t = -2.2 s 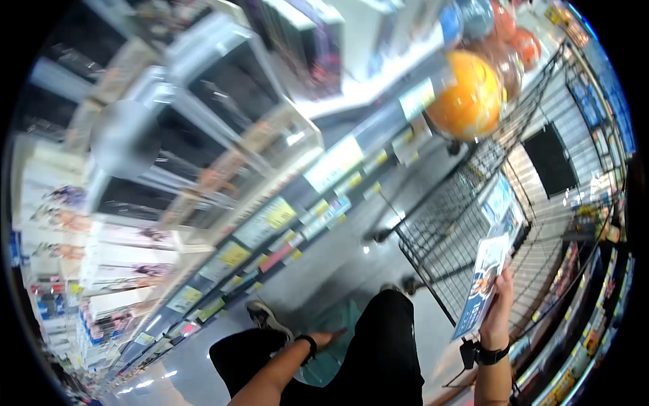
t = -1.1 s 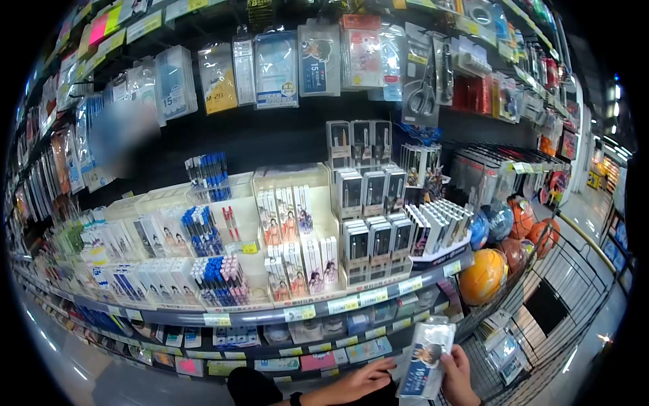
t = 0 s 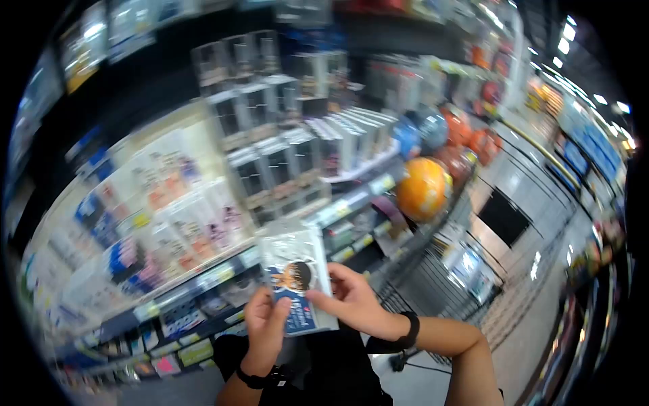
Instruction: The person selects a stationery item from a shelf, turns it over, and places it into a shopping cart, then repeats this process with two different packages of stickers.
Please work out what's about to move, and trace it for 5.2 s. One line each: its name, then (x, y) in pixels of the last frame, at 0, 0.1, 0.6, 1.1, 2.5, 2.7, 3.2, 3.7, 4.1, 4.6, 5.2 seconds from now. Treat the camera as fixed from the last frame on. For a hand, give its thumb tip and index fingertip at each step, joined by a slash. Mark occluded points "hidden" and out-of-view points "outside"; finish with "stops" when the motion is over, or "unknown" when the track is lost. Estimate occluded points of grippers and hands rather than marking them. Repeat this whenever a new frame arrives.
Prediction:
cartoon boy ruler set pack: (297, 281) (316, 258) (413, 256) (492, 234) (488, 283) stops
cartoon boy ruler set pack: outside outside outside outside outside outside outside outside hidden outside (295, 267)
left hand: (284, 298)/(286, 294) (306, 276)/(310, 272) (419, 236)/(417, 243) (483, 241)/(480, 227) (401, 52)/(407, 57) (168, 19)/(182, 9) (156, 24)/(146, 15) outside/(141, 2) unknown
right hand: (311, 294)/(308, 276) (334, 287)/(332, 266) (440, 263)/(436, 252) (503, 237)/(495, 239) (459, 78)/(449, 65) outside (174, 0)/outside outside unknown

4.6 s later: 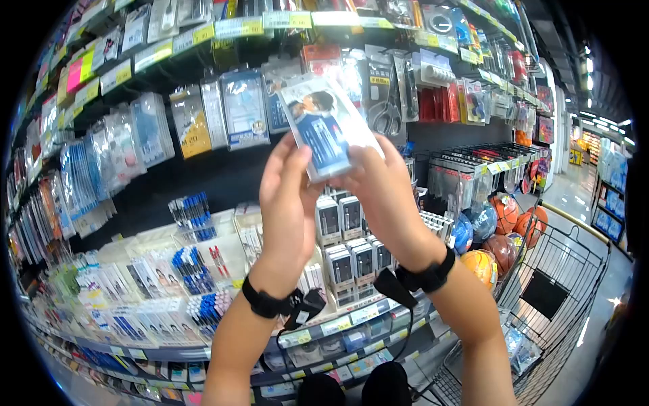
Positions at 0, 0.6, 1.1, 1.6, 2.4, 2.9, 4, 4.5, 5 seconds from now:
cartoon boy ruler set pack: (327, 126) (377, 333) (371, 353) (356, 367) (486, 296) (538, 328) (530, 349) hidden hidden
left hand: (304, 149)/(306, 131) (374, 360)/(359, 343) (364, 362)/(359, 341) (345, 364)/(377, 349) (470, 319)/(462, 293) (527, 344)/(524, 334) (527, 353)/(517, 362) (555, 296)/(552, 300) (323, 167)/(330, 156)
right hand: (356, 145)/(349, 136) (391, 361)/(386, 352) (392, 381)/(387, 363) outside/(374, 386) (485, 304)/(479, 302) (534, 336)/(532, 336) (522, 370)/(527, 369) (553, 311)/(548, 311) (386, 197)/(380, 188)

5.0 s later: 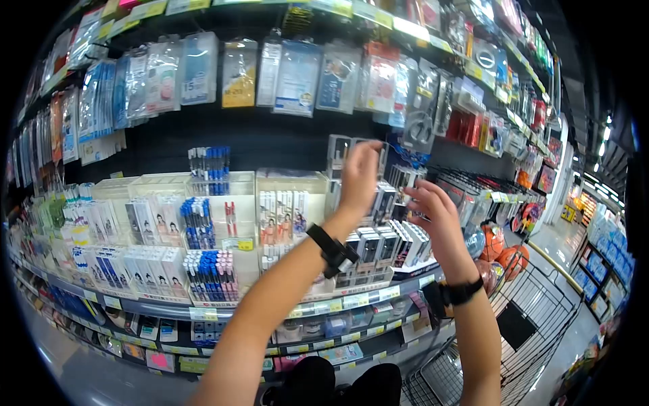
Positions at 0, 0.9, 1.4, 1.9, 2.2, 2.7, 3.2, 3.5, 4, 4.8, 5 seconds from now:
cartoon boy ruler set pack: (338, 78) (345, 75) (357, 61) (391, 61) (410, 190) (415, 338) (406, 341) (408, 339) (406, 336) (400, 337) (396, 338)
left hand: (373, 151)/(379, 143) (332, 98)/(325, 96) (344, 71)/(345, 69) (381, 76)/(379, 72) (392, 225)/(389, 208) (389, 366)/(387, 355) (385, 362)/(386, 353) (387, 358)/(387, 350) (390, 353)/(391, 343) (370, 349)/(391, 350) (376, 352)/(382, 351)
right hand: (426, 190)/(417, 183) (359, 99)/(353, 104) (372, 82)/(362, 84) (417, 89)/(405, 92) (422, 235)/(409, 233) (416, 343)/(410, 337) (412, 345)/(402, 340) (421, 342)/(402, 343) (403, 352)/(407, 338) (401, 354)/(406, 339) (400, 354)/(402, 339)

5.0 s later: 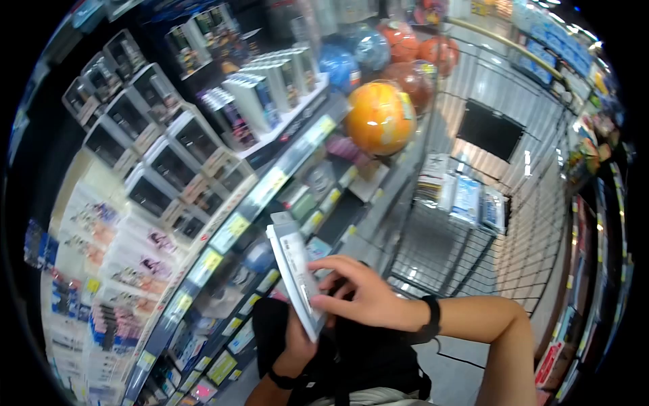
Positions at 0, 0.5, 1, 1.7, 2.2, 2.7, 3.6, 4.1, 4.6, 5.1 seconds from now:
cartoon boy ruler set pack: (297, 278) (420, 150) (504, 178) (492, 197) hidden hidden hidden hidden hidden hidden
left hand: (295, 300)/(311, 280) (419, 221)/(407, 163) (505, 206)/(500, 198) (497, 198)/(484, 182) (387, 30)/(376, 2) unknown
right hand: (320, 302)/(311, 271) (442, 153)/(430, 140) (510, 185)/(508, 180) (501, 213)/(504, 211) (460, 73)/(458, 59) unknown

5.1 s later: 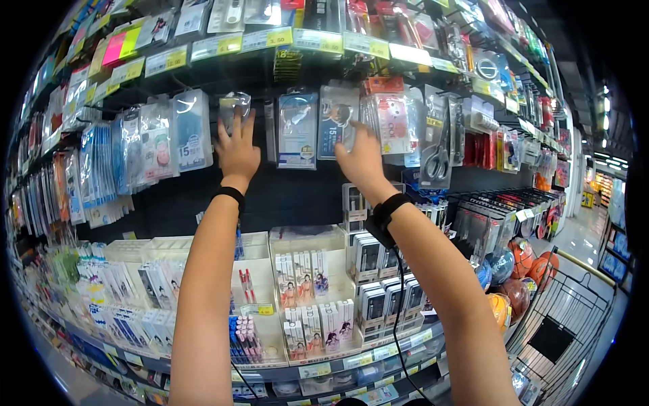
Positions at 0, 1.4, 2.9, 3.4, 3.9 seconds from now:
cartoon boy ruler set pack: (339, 122) (348, 113) (401, 118) (391, 234) (406, 270)
left hand: (248, 146)/(253, 112) (336, 126)/(323, 110) (340, 146)/(328, 135) (329, 145)/(321, 143) (314, 146)/(323, 162)
right hand: (341, 143)/(355, 121) (363, 125)/(360, 119) (435, 127)/(424, 121) (444, 253)/(429, 238) (458, 286)/(443, 270)

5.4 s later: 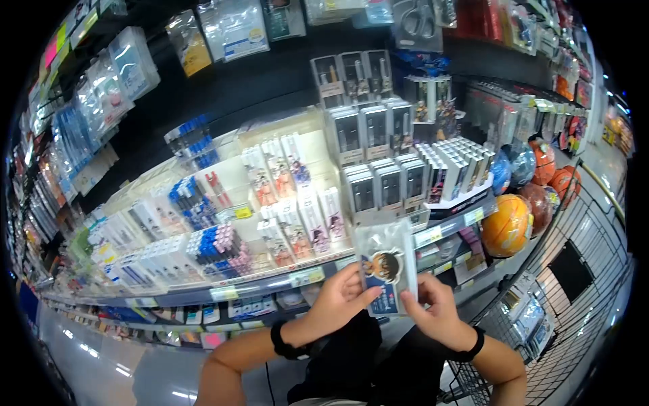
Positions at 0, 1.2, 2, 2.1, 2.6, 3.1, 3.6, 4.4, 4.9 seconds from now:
cartoon boy ruler set pack: (386, 269) (450, 275) (554, 311) (554, 320) (551, 338) (547, 337) (550, 329) hidden hidden
left hand: (377, 294)/(374, 261) (440, 280)/(460, 278) (541, 325)/(545, 315) (544, 329)/(547, 322) (538, 355)/(536, 342) (527, 352)/(528, 341) (544, 348)/(546, 336) (505, 60)/(493, 38) outside
right hand: (403, 296)/(405, 288) (447, 307)/(453, 275) (556, 320)/(553, 315) (556, 326)/(556, 320) (549, 349)/(551, 345) (544, 352)/(550, 344) (549, 343)/(547, 344) (488, 68)/(482, 40) outside

